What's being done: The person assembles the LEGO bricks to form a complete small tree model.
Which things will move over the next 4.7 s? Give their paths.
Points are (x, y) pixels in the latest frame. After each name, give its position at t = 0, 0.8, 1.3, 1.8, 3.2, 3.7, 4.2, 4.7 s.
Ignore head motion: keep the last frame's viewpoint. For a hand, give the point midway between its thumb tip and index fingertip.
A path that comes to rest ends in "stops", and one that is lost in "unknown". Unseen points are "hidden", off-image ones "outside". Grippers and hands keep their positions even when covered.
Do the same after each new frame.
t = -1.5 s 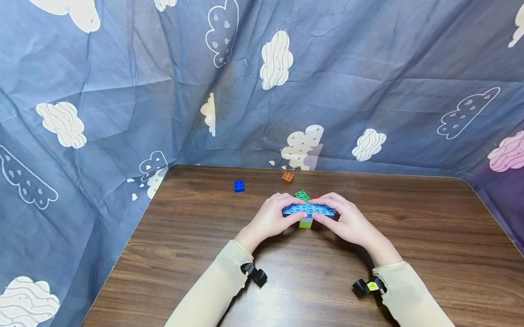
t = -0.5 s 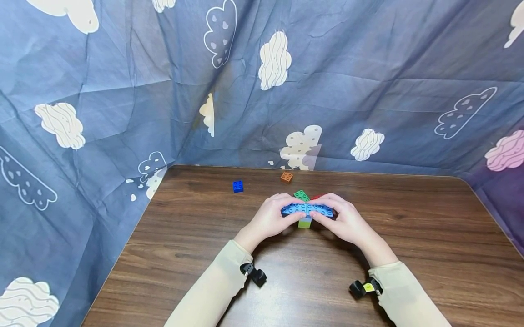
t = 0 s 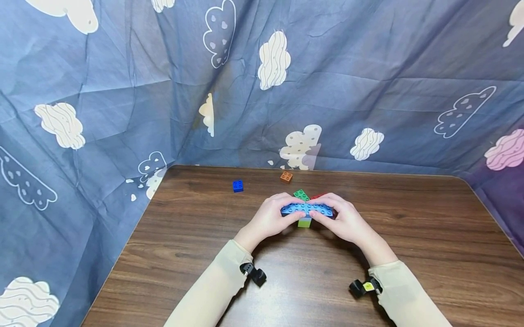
green 2x4 LEGO brick: (301, 195) (301, 195) (301, 195) (301, 195) (301, 195) (304, 197) (309, 197) (315, 197)
red 2x4 LEGO brick: (318, 196) (318, 196) (318, 196) (318, 196) (318, 196) (318, 196) (327, 198) (332, 199)
left hand: (313, 209) (313, 209) (314, 209) (314, 210) (304, 216) stops
right hand: (319, 210) (318, 210) (317, 210) (318, 210) (323, 207) (317, 200) (324, 199) (326, 199)

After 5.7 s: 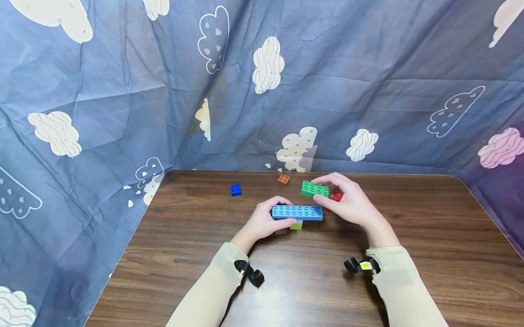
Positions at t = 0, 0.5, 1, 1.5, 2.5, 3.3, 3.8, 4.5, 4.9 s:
green 2x4 LEGO brick: (315, 189) (295, 203) (293, 205) (293, 207) stops
right hand: (322, 191) (303, 205) (300, 207) (299, 209) (298, 208) (298, 208) (299, 208) (303, 208) (304, 209)

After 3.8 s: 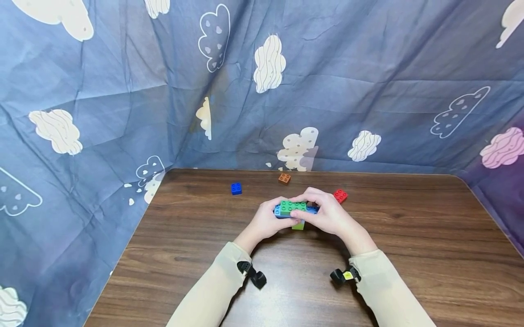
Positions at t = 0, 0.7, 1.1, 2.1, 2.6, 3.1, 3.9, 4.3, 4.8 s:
light blue and lime LEGO tree assembly: (297, 218) (298, 218) (298, 218) (299, 218) (298, 217) (295, 216) (294, 217) (288, 220) (287, 220)
green 2x4 LEGO brick: (293, 208) (294, 209) (294, 209) (294, 209) (294, 208) (291, 207) (288, 207) (282, 210) (280, 211)
left hand: (306, 213) (303, 214) (302, 214) (300, 213) (300, 212) (296, 211) (248, 184) (246, 185) (248, 189)

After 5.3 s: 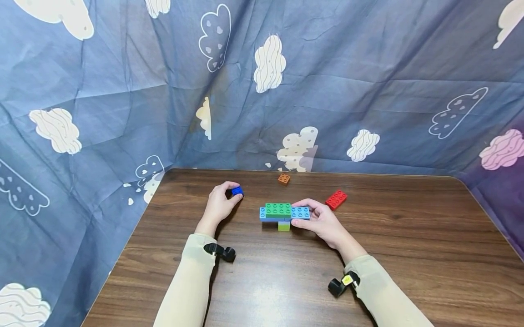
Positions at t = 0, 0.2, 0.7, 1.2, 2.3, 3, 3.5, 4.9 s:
dark blue 2x2 LEGO brick: (237, 192) (237, 190) (245, 182) (275, 188) (297, 206) stops
left hand: (248, 190) (248, 188) (256, 180) (285, 186) (309, 207) stops

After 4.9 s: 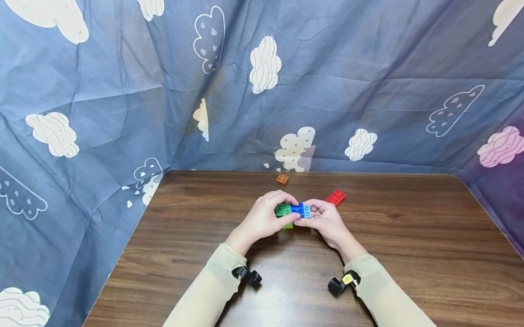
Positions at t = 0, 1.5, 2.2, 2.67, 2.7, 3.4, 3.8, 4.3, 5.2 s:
right hand: (304, 215) (306, 210) (308, 210) (314, 210) (314, 210) (337, 193) (356, 186) (354, 190) (343, 199)

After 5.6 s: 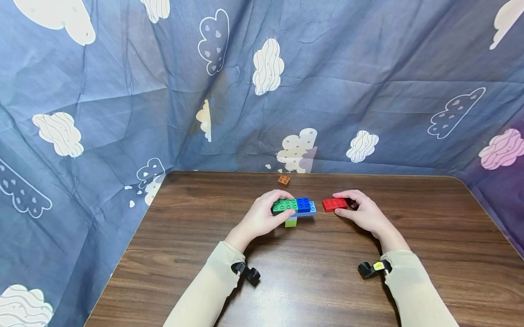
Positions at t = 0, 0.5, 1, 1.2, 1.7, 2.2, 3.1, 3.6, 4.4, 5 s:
red 2x4 LEGO brick: (335, 204) (334, 204) (335, 204) (335, 204) (335, 203) (337, 198) (325, 182) (316, 184) (296, 194) (292, 199)
right hand: (343, 203) (342, 204) (343, 204) (343, 204) (343, 204) (346, 198) (336, 183) (327, 183) (307, 194) (303, 199)

